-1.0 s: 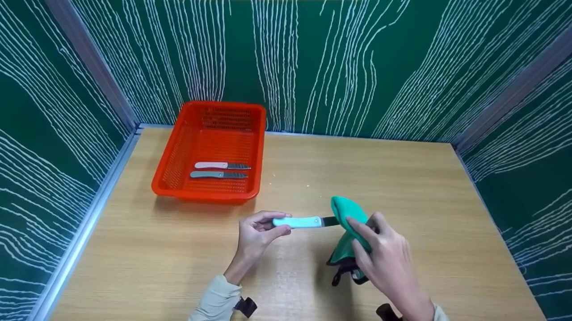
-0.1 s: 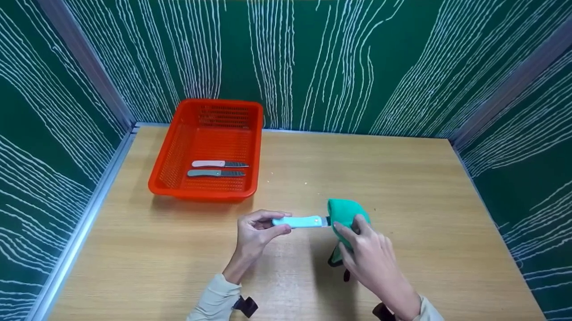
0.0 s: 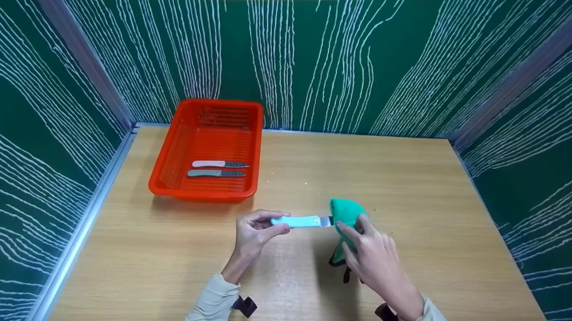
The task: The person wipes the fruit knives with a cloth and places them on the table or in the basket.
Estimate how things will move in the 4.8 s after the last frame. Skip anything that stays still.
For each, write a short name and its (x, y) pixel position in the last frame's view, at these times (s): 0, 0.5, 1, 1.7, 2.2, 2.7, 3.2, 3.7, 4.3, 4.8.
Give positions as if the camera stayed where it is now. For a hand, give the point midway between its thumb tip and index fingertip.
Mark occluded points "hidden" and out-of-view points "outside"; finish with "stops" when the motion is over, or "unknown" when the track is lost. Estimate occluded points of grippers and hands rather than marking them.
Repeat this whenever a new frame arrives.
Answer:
fruit knife with light blue handle: (313, 221) (304, 215) (292, 200) (247, 148) (228, 127) (224, 139) (221, 147) (222, 152) stops
green cloth with black trim: (346, 226) (359, 234) (386, 228) (415, 219) (394, 229) (398, 239) (401, 240) (407, 240) stops
left hand: (296, 219) (288, 215) (276, 197) (237, 144) (220, 122) (218, 131) (216, 139) (216, 149) (221, 130) (230, 122)
right hand: (354, 230) (373, 224) (400, 218) (424, 211) (389, 230) (387, 248) (392, 250) (392, 250) (396, 250) (402, 245)

